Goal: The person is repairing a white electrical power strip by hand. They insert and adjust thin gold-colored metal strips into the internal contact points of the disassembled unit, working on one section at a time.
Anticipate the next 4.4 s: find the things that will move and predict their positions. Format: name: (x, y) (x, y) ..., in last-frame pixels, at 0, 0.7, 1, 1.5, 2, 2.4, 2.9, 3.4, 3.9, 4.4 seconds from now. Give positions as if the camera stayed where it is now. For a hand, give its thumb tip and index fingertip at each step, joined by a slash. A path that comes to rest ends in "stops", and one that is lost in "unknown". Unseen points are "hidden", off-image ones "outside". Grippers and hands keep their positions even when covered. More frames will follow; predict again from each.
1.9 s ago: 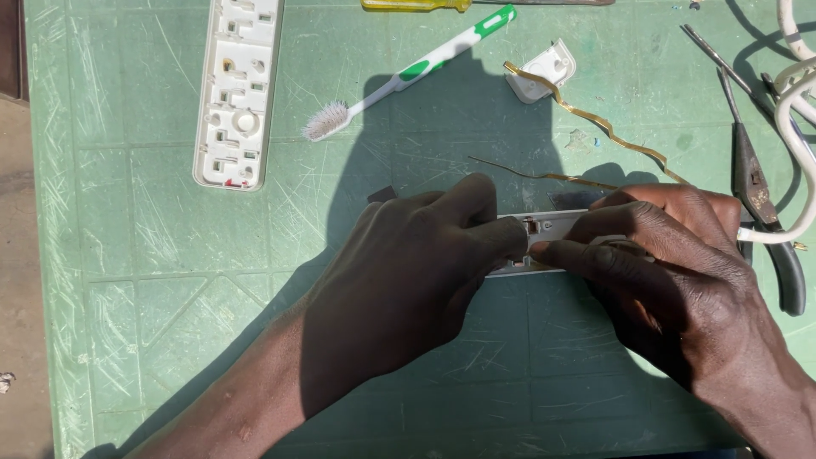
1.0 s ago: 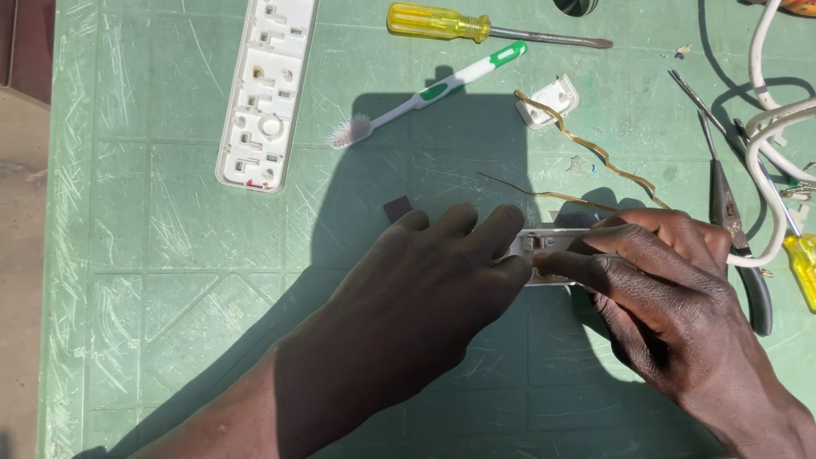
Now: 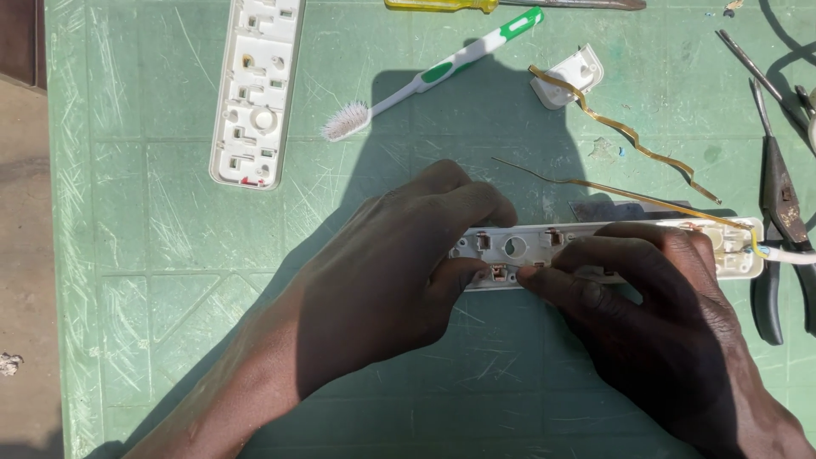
white power strip base: (574, 252) (578, 256) (579, 258) (589, 262) (582, 261) (578, 268) (588, 272) (581, 258) (578, 260) (564, 265)
wavy gold metal strip: (535, 265) (518, 265) (517, 267) (517, 274) (512, 271) (511, 276) (546, 284) stops
left hand: (471, 258)/(508, 237) (461, 274)/(502, 242) (450, 260)/(506, 242) (437, 317)/(499, 253) (468, 260)/(487, 254) (457, 292)/(485, 258) (499, 277)/(482, 259) (510, 275)/(485, 246) (514, 276)/(487, 246) (506, 284)/(487, 240)
right hand: (553, 286)/(526, 262) (554, 295)/(524, 264) (562, 291)/(528, 263) (530, 276)/(562, 310) (570, 291)/(523, 276) (565, 310)/(526, 280) (567, 315)/(563, 277) (598, 316)/(569, 270) (606, 323)/(554, 282) (638, 305)/(548, 273)

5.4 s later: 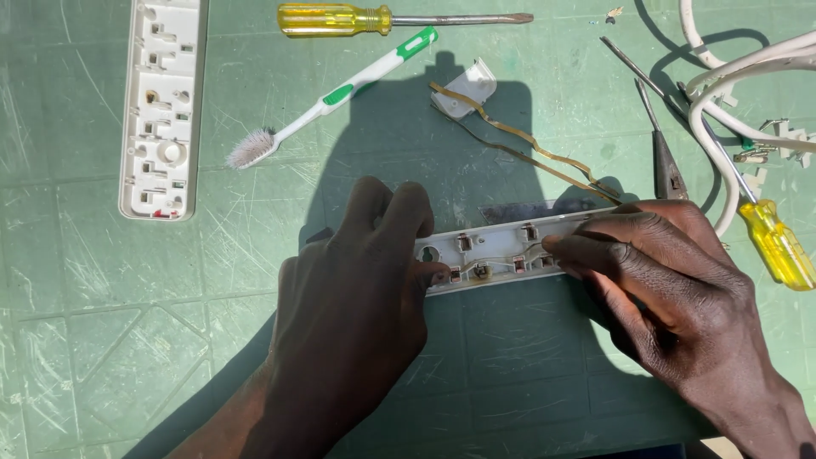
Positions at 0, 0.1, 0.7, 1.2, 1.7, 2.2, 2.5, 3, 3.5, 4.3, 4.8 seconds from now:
wavy gold metal strip: (510, 259) (509, 258) (526, 265) (534, 267) (533, 266) (537, 256) (531, 253) (532, 255) (587, 264) (583, 269) (559, 274)
straighter gold metal strip: (535, 163) (534, 163) (544, 147) (543, 148) (533, 157) (535, 148) (522, 150) (526, 164) (538, 191) stops
white power cord: (708, 96) (703, 96) (713, 114) (715, 111) (708, 111) (700, 107) (675, 112) (694, 107) (738, 100) (739, 95) (744, 91)
left hand: (426, 272)/(419, 237) (430, 271)/(445, 228) (503, 269)/(497, 260) (471, 273)/(500, 272) (458, 268)/(496, 268) (483, 267)/(503, 258) (489, 263)/(492, 265) (473, 262)/(483, 267) (594, 313)/(573, 253) (553, 274)/(556, 274) (536, 276)/(582, 262)
right hand: (594, 278)/(562, 245) (590, 281)/(560, 239) (573, 263)/(551, 241) (591, 266)/(551, 259) (610, 274)/(542, 263) (590, 265)/(552, 254) (600, 268)/(545, 244) (645, 270)/(598, 219) (652, 251)/(599, 248) (684, 259)/(590, 272) (660, 277)/(628, 249)

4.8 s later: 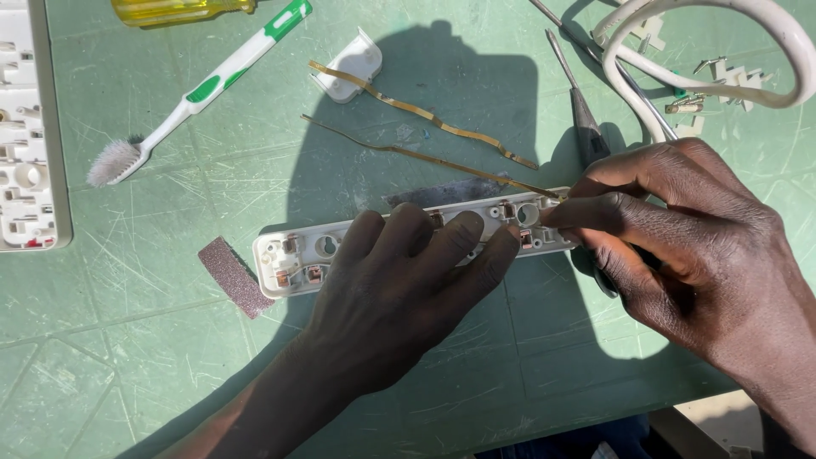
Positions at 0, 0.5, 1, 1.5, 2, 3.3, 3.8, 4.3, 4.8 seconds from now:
white power strip base: (433, 240) (431, 242) (431, 244) (432, 245) (429, 244) (433, 248) (429, 276) (430, 314) (418, 275)
wavy gold metal strip: (482, 249) (477, 250) (472, 254) (473, 255) (460, 258) (472, 264) (434, 294) (448, 325) (423, 286)
straighter gold metal strip: (436, 161) (436, 162) (438, 158) (447, 152) (437, 155) (448, 173) (443, 215) (452, 262) (443, 191)
white power cord: (650, 19) (634, 28) (639, 33) (630, 38) (641, 34) (639, 50) (638, 91) (654, 141) (627, 92)
left hand: (457, 254)/(499, 234) (462, 252)/(503, 232) (457, 254)/(501, 237) (459, 254)/(501, 238) (441, 248)/(501, 238) (489, 249)/(512, 234) (497, 266)/(501, 262) (503, 273)/(474, 274) (494, 255)/(464, 285)
right hand: (588, 241)/(554, 214) (591, 245)/(553, 217) (584, 251)/(555, 228) (585, 255)/(554, 232) (589, 253)/(557, 219) (573, 255)/(590, 255) (590, 301)/(605, 296) (611, 338)/(619, 317) (562, 272)/(552, 245)

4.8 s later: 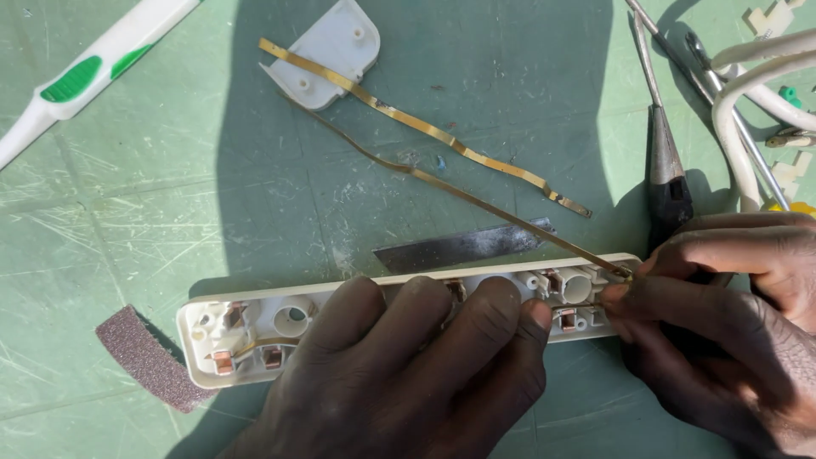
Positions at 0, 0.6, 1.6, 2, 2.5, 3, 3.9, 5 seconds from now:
white power strip base: (427, 312) (416, 250) (430, 242) (436, 241) (489, 266) (512, 246) (553, 260) (509, 298)
wavy gold metal strip: (433, 329) (473, 263) (460, 269) (531, 253) (499, 277) (522, 257) (558, 271) (508, 304)
straighter gold metal strip: (459, 194) (474, 88) (473, 103) (480, 111) (523, 124) (538, 121) (611, 151) (561, 121)
white power cord: (746, 83) outside outside outside outside outside outside outside
left hand: (543, 311)/(497, 348) (464, 252)/(508, 249) (472, 258)/(519, 243) (472, 243)/(500, 255) (375, 298)/(371, 314) (364, 286)/(441, 265) (423, 238)/(471, 265) (459, 347)/(450, 299)
right hand: (608, 313)/(602, 281) (615, 239)/(624, 221) (631, 245)/(635, 215) (644, 269)/(637, 221) (668, 293)/(658, 241) (676, 281)/(668, 239) (710, 292)/(723, 260) (695, 285)/(683, 258)

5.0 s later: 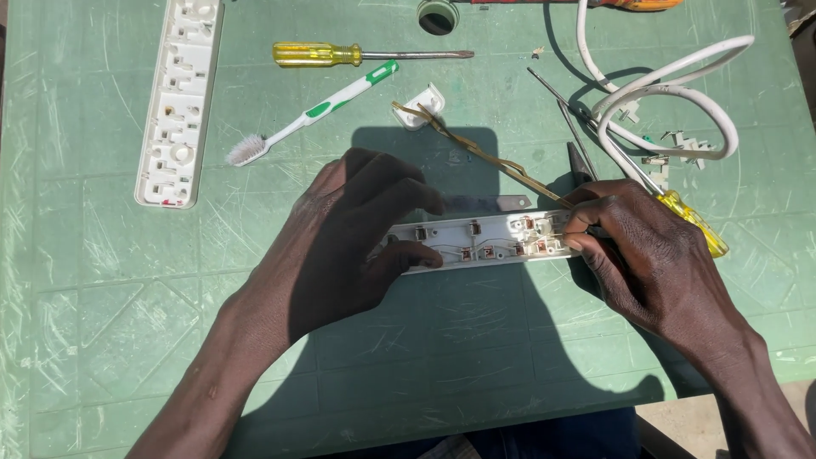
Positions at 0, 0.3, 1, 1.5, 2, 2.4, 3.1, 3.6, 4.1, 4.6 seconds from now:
white power strip base: (465, 242) (464, 241) (453, 248) (443, 245) (440, 242) (439, 241) (440, 238) (439, 236) (438, 240) (438, 243)
wavy gold metal strip: (465, 246) (468, 244) (455, 239) (448, 241) stops
straighter gold metal strip: (492, 161) (489, 157) (484, 157) (477, 155) stops
white power cord: (657, 89) (653, 87) (645, 85) (637, 84) (625, 84) (624, 87) (620, 85) stops
left hand: (436, 254)/(430, 216) (431, 238)/(424, 241) (406, 232)/(399, 244) (406, 249)/(399, 245) (384, 235)/(402, 248) (383, 231)/(400, 248) (409, 251)/(410, 249) (399, 242)/(424, 233) (395, 238)/(416, 238) (387, 241)/(416, 242)
right hand: (572, 246)/(567, 235) (570, 235)/(570, 231) (573, 232)/(572, 232) (578, 248)/(553, 217) (559, 241)/(547, 211) (561, 244)/(547, 215) (562, 234)/(539, 219) (550, 224)/(537, 219) (557, 230)/(538, 224) (560, 236)/(538, 226)

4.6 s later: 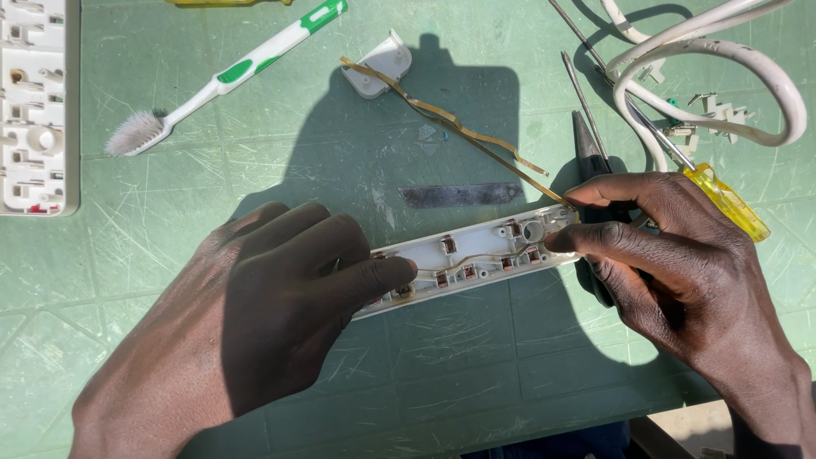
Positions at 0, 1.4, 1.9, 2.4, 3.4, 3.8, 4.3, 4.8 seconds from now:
wavy gold metal strip: (440, 270) (460, 272) (464, 271) (466, 271) stops
white power cord: (694, 47) (718, 43) (715, 43) (717, 45) stops
left hand: (362, 272)/(401, 272) (457, 284)/(493, 265) (445, 294)/(506, 262) (463, 290)/(504, 263) (467, 281)/(497, 268) stops
right hand: (589, 253)/(560, 238) (600, 259)/(575, 224) (591, 262)/(575, 221) (595, 266)/(565, 234) (597, 259)/(564, 229) (605, 251)/(570, 226) stops

